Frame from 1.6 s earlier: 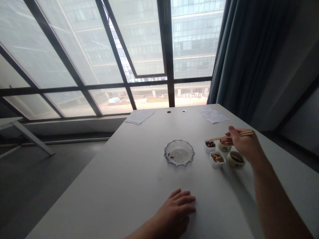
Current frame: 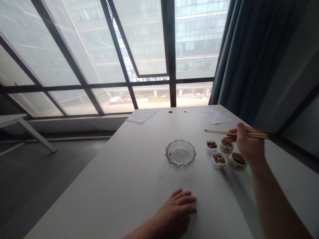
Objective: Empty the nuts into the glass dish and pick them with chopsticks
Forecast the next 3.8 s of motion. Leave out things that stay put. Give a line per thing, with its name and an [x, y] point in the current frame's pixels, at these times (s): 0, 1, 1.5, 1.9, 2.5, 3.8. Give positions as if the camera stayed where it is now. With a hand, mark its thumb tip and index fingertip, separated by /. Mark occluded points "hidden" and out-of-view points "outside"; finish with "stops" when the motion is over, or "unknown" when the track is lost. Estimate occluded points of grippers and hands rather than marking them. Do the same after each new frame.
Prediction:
pair of wooden chopsticks: [235, 134] [189, 151] [189, 153] [189, 154] [230, 137] [265, 153]
left hand: [189, 222]/[199, 215] [188, 223]/[199, 216] [189, 222]/[199, 215] [189, 223]/[199, 215] [189, 221]/[200, 216] [184, 217]/[199, 213]
right hand: [236, 122]/[230, 131] [189, 143]/[187, 150] [187, 146]/[186, 152] [186, 145]/[185, 154] [227, 126]/[226, 135] [263, 157]/[260, 154]

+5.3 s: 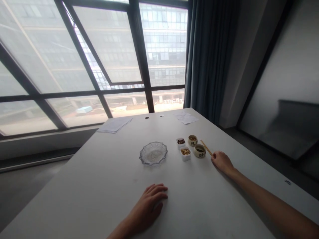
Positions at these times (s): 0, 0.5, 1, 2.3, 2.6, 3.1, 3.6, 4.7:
left hand: [159, 205]/[168, 201] [159, 206]/[169, 196] [159, 201]/[161, 181] [156, 205]/[161, 185] [155, 205]/[161, 186] [155, 206]/[160, 187] [153, 203]/[160, 189] [152, 198]/[158, 190]
right hand: [213, 157]/[213, 160] [204, 158]/[203, 156] [165, 194]/[162, 177] [170, 192]/[164, 181] [171, 192]/[164, 182] [170, 193]/[164, 182] [171, 191]/[164, 182] [214, 159]/[213, 155]

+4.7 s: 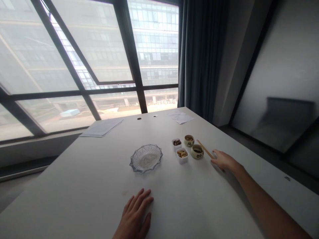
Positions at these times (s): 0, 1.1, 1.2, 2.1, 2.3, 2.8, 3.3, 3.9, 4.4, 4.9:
pair of wooden chopsticks: [212, 157] [214, 149] [214, 139] [194, 150] [184, 165] [181, 174] [203, 133] [202, 116] [205, 115] [202, 118]
left hand: [146, 212]/[154, 201] [146, 213]/[154, 201] [146, 213]/[154, 201] [144, 216]/[154, 202] [145, 218]/[155, 203] [146, 216]/[155, 202] [146, 215]/[155, 203] [169, 205]/[169, 179] [186, 162]/[177, 148] [181, 163]/[172, 150]
right hand: [213, 160]/[212, 155] [213, 154]/[209, 151] [213, 150]/[209, 146] [194, 139]/[192, 152] [176, 154]/[185, 166] [172, 164]/[182, 173] [206, 121]/[202, 129] [204, 106]/[202, 115] [200, 106]/[199, 116] [196, 109]/[196, 119]

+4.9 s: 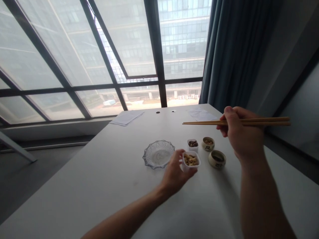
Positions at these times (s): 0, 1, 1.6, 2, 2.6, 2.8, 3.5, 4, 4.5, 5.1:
pair of wooden chopsticks: [236, 122] [257, 122] [264, 121] [254, 121] [193, 135] [192, 135] [176, 142] [174, 143] [185, 138] [188, 138]
clear plastic tub for peanuts: [191, 161] [197, 160] [201, 166] stops
clear plastic tub for dark nuts: [193, 145] [193, 145] [194, 145] [177, 134] [155, 144] [154, 143] [161, 145] [157, 146] [156, 147] [160, 143]
left hand: [195, 169]/[186, 151] [198, 169]/[196, 148] [195, 145]/[192, 137] [178, 140]/[179, 129] [153, 148]/[163, 145] [156, 150]/[159, 137] [162, 151]/[164, 139] [158, 152]/[164, 141] [153, 147]/[165, 147] [159, 149]/[159, 136]
right hand: [225, 107]/[222, 121] [242, 101]/[235, 118] [250, 100]/[241, 118] [240, 102]/[234, 119] [186, 125]/[189, 137] [184, 124]/[187, 137] [167, 139]/[174, 146] [164, 140]/[170, 147] [178, 129]/[189, 142] [180, 128]/[184, 142]

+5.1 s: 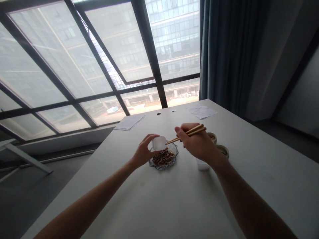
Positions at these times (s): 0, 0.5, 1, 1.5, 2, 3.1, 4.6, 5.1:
pair of wooden chopsticks: [185, 135] [254, 112] [273, 109] [275, 108] [282, 108] [202, 123] [175, 141] [241, 117]
clear plastic tub for peanuts: [203, 165] [203, 165] [203, 165] [200, 156] stops
clear plastic tub for dark nuts: [159, 143] [192, 143] stops
beige ceramic cup for light nuts: [212, 138] [212, 138] [212, 138] [212, 138] [212, 138] [163, 140] [152, 145] [170, 132]
left hand: [161, 150]/[160, 137] [193, 142]/[191, 138] [203, 158]/[200, 139] [202, 163]/[199, 145] [207, 143]/[206, 127] [164, 149]/[166, 135] [157, 152]/[157, 137] [176, 140]/[173, 125]
right hand: [176, 127]/[182, 141] [235, 96]/[226, 110] [251, 90]/[241, 107] [251, 88]/[242, 108] [260, 87]/[247, 104] [193, 113]/[192, 126] [168, 134]/[173, 145] [230, 100]/[219, 114]

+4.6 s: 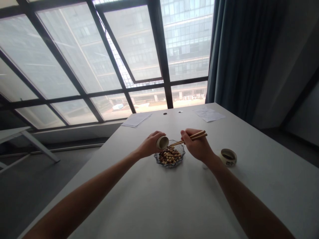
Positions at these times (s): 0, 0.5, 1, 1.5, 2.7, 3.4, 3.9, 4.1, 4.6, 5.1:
pair of wooden chopsticks: [187, 139] [260, 120] outside outside [313, 107] outside [301, 110] [240, 118] [181, 143] [182, 141]
beige ceramic cup for light nuts: [162, 142] [180, 131] [217, 135] [217, 140] stops
beige ceramic cup for dark nuts: [228, 157] [228, 157] [228, 157] [228, 157] [228, 157] [228, 155] [210, 137] [176, 140] [165, 146] [165, 145]
left hand: [165, 149]/[167, 135] [185, 139]/[182, 125] [218, 141]/[216, 131] [218, 138]/[217, 136] [203, 146]/[206, 133] [234, 166]/[228, 150] [216, 147]/[213, 130] [181, 147]/[179, 132] [164, 152]/[168, 140] [163, 150]/[170, 138]
right hand: [181, 132]/[184, 143] [250, 102]/[237, 115] outside/[307, 102] outside/[306, 103] [313, 88]/[292, 101] outside/[298, 102] [297, 89]/[277, 105] [232, 104]/[225, 117] [173, 141]/[176, 149] [173, 138]/[176, 147]

